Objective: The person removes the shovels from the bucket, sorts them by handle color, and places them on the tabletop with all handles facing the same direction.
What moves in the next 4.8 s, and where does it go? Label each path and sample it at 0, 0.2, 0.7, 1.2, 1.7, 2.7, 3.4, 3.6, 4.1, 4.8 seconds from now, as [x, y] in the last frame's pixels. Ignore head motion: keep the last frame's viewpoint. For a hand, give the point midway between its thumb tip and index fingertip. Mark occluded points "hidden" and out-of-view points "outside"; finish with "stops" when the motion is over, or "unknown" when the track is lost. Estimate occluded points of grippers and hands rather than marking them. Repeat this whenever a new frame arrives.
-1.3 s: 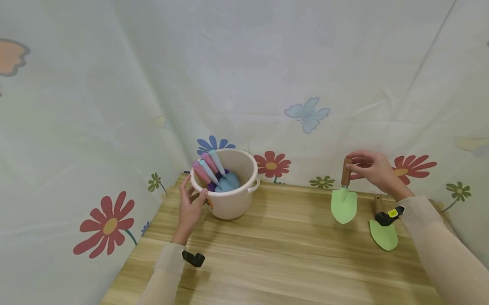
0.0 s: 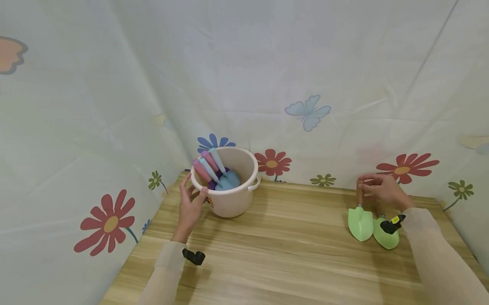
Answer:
right hand: [350, 182] [350, 183] [351, 185] [348, 187] [346, 189] [353, 187] [356, 185] [356, 185] [352, 182] [337, 178]

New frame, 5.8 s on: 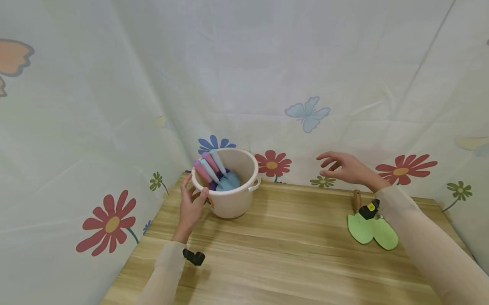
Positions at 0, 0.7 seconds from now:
right hand: [312, 167] [291, 157]

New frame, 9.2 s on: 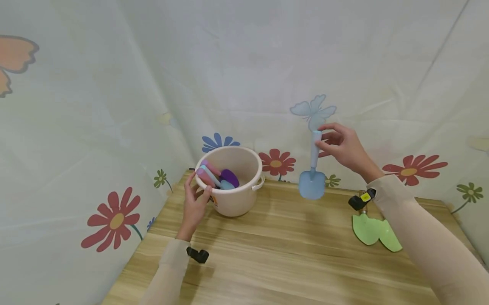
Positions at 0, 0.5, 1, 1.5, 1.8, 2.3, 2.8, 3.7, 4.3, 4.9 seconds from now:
light blue plastic shovel: [313, 169] [326, 191] [332, 205] [331, 211] [331, 213] stops
right hand: [309, 138] [321, 159] [327, 173] [325, 180] [324, 183] [324, 188] stops

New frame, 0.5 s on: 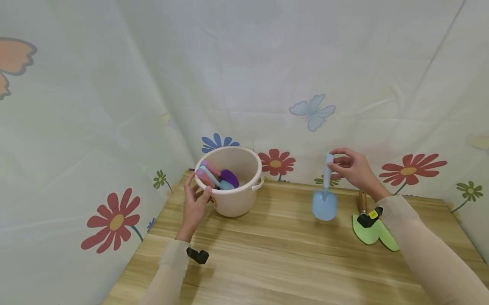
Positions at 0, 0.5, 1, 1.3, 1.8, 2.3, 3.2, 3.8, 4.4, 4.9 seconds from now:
light blue plastic shovel: [325, 191] [331, 205] [331, 211] [331, 213] stops
right hand: [321, 159] [326, 173] [325, 179] [324, 183] [324, 188] [322, 189] [320, 188] [320, 189] [322, 188] [324, 183]

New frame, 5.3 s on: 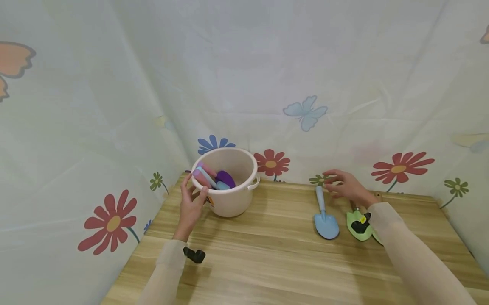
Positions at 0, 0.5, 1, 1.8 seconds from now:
right hand: [317, 179] [304, 171] [291, 159] [264, 147]

